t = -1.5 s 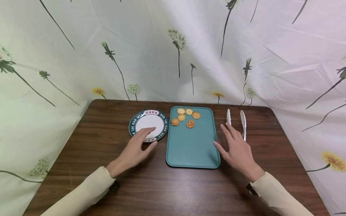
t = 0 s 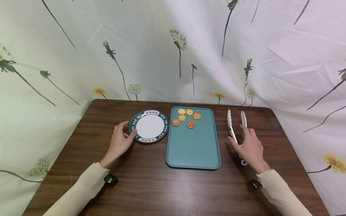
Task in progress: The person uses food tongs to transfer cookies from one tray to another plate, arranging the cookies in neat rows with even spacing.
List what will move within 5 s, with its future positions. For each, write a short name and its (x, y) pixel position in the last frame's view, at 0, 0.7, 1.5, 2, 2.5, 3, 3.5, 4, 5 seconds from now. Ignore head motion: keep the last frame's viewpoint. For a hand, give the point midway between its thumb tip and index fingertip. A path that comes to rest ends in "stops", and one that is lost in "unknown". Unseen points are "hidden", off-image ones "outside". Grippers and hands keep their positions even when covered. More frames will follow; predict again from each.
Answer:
right hand: (228, 131) (231, 134) (231, 135) (232, 133) (232, 133) (233, 133) stops

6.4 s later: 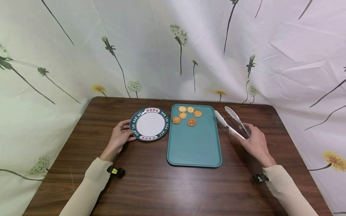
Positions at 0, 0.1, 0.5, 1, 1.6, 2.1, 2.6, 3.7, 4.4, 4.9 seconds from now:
white-tipped metal food tongs: (234, 125) (233, 125) (231, 125) (228, 123) (224, 122) (221, 120) (217, 121) (212, 123) stops
right hand: (231, 128) (230, 129) (229, 129) (225, 128) (222, 128) (219, 126) (215, 127) (210, 127) stops

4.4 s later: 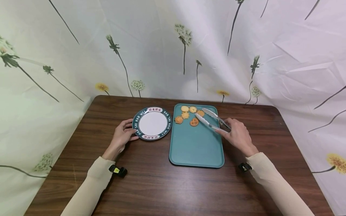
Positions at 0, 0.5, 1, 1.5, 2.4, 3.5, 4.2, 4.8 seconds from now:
white-tipped metal food tongs: (215, 123) (214, 123) (214, 123) (214, 123) (212, 120) (199, 118) (189, 120) (182, 121)
round golden cookie: (201, 113) (201, 113) (201, 113) (201, 113) (198, 110) (184, 109) (174, 112) (166, 114)
right hand: (213, 127) (213, 128) (212, 128) (213, 127) (211, 124) (197, 123) (188, 124) (181, 126)

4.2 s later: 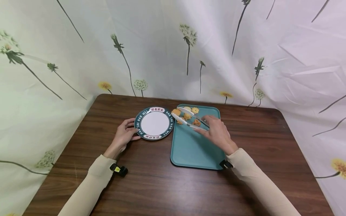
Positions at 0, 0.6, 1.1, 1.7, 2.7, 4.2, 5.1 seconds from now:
white-tipped metal food tongs: (192, 121) (184, 121) (178, 122) (171, 121) (166, 120) stops
round golden cookie: (176, 112) (169, 114) (163, 116) (157, 116) (151, 115) stops
right hand: (190, 125) (184, 126) (177, 126) (171, 126) (164, 123) stops

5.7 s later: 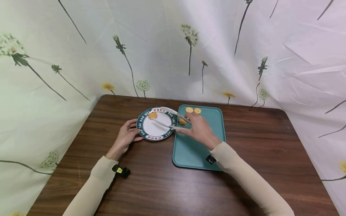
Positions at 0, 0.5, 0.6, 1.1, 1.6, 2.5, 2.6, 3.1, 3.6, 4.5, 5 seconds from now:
white-tipped metal food tongs: (172, 120) (181, 119) (183, 118) (192, 119) (197, 120) (205, 125) (205, 125) (208, 129) (210, 133) (213, 136) (214, 137)
right hand: (173, 124) (181, 123) (183, 124) (192, 124) (197, 125) (204, 130) (205, 131) (207, 134) (209, 138) (213, 142) (214, 144)

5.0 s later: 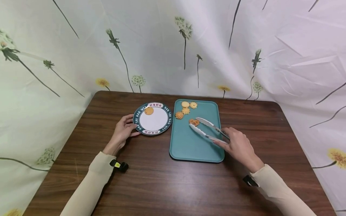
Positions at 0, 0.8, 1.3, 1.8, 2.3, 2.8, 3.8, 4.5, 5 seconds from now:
white-tipped metal food tongs: (210, 130) (210, 130) (210, 128) (207, 125) (201, 121) (192, 118) (179, 116) (176, 115) (175, 115)
pretzel-shaped cookie: (194, 122) (195, 122) (195, 120) (191, 117) (184, 113) (175, 110) (163, 110) (160, 110) (160, 110)
right hand: (210, 137) (210, 136) (210, 134) (207, 131) (200, 126) (191, 122) (178, 120) (174, 119) (173, 119)

